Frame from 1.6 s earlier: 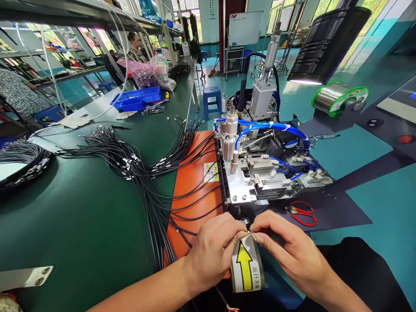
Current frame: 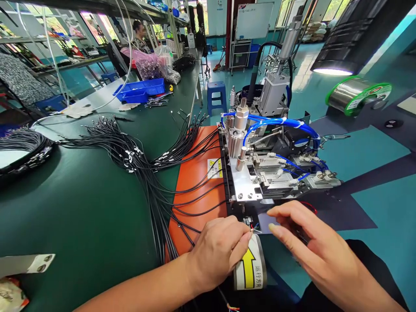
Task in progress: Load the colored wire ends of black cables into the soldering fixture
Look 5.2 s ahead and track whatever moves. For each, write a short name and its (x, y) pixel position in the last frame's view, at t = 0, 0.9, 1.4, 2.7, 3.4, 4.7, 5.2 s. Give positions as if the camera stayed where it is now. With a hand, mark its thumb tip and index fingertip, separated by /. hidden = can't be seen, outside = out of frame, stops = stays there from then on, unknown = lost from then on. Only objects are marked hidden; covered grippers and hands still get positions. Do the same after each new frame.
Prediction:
black cable with colored wire ends: (252, 231) (252, 228) (252, 228) (249, 223) (247, 219) stops
left hand: (248, 236)/(248, 240) (247, 236)/(247, 240) (246, 233)/(247, 239) (241, 223)/(243, 226) stops
right hand: (276, 225)/(272, 220) (259, 227)/(252, 226) (257, 230)/(257, 238) (257, 217)/(255, 226) (256, 216)/(252, 220) stops

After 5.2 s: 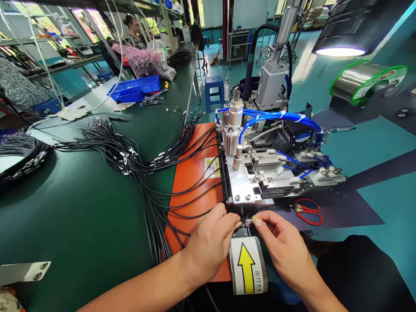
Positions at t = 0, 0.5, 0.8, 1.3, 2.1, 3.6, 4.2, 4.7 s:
left hand: (237, 223)/(240, 228) (238, 224)/(239, 229) (237, 223)/(238, 229) (239, 224)/(238, 229) (234, 230)/(237, 234) stops
right hand: (255, 217)/(252, 225) (255, 225)/(247, 227) (253, 226)/(246, 229) (250, 226)/(247, 233) (250, 224)/(248, 234) (257, 218)/(249, 217) (255, 217)/(254, 225) (256, 213)/(253, 221)

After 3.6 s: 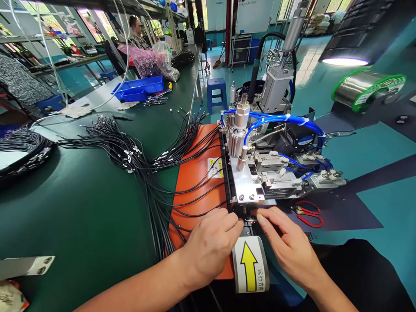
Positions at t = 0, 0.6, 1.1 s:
right hand: (259, 218)/(251, 216) (258, 217)/(256, 225) (259, 213)/(255, 221)

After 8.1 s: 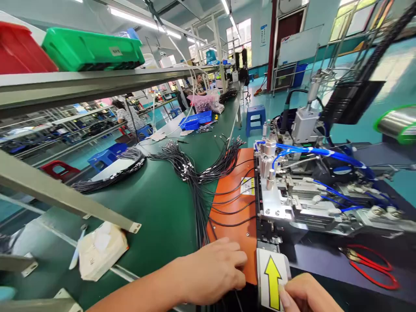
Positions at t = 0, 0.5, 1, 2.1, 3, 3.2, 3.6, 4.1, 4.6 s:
black cable with colored wire ends: hidden (292, 259) (270, 239) (289, 253) (287, 243) (286, 244) (287, 253) stops
left hand: (239, 292)/(237, 294) (282, 259)/(286, 259) (264, 240)/(265, 246) (282, 254)/(282, 258) (278, 246)/(276, 256) (277, 246)/(277, 255) (283, 255)/(281, 260) (283, 257)/(283, 261) (280, 254)/(285, 259)

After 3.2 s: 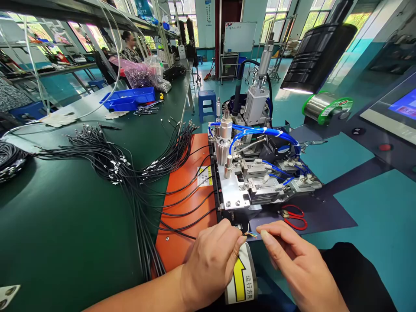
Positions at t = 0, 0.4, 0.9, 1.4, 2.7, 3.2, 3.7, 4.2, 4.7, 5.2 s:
black cable with colored wire ends: (248, 234) (250, 244) (251, 245) (252, 243) (251, 241) (253, 244) (252, 242) (249, 241) stops
left hand: (240, 241)/(240, 249) (246, 248)/(244, 253) (247, 250)/(246, 253) (244, 248)/(248, 250) (245, 249)/(248, 251) (246, 251)/(250, 254) (245, 251)/(249, 254) (245, 249)/(246, 254) (244, 247)/(245, 254) (244, 246)/(245, 251)
right hand: (262, 239)/(256, 235) (254, 238)/(256, 251) (261, 236)/(257, 241) (258, 241)/(263, 259) (257, 246)/(253, 246) (253, 253)/(254, 251) (254, 257)/(254, 246) (255, 251)/(256, 254) (256, 240)/(257, 249) (256, 232)/(258, 247)

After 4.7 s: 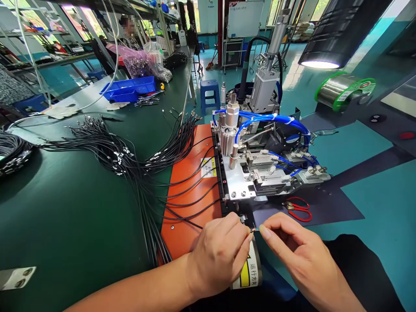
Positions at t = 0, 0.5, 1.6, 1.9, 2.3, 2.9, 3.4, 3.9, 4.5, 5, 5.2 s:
black cable with colored wire ends: (253, 231) (253, 229) (246, 232) (244, 229) (248, 233) (247, 237) (249, 233) (245, 219) stops
left hand: (249, 237)/(250, 243) (249, 236)/(250, 240) (240, 244)/(248, 245) (241, 241)/(246, 245) (243, 243)/(246, 247) (244, 247)/(246, 252) (241, 243)/(253, 241) (229, 228)/(244, 223) (228, 225)/(242, 221) stops
right hand: (261, 230)/(262, 239) (261, 222)/(262, 237) (251, 234)/(250, 240) (245, 229)/(246, 235) (252, 240)/(252, 230) (255, 235)/(257, 241) (256, 223)/(258, 237) (251, 214)/(248, 222) stops

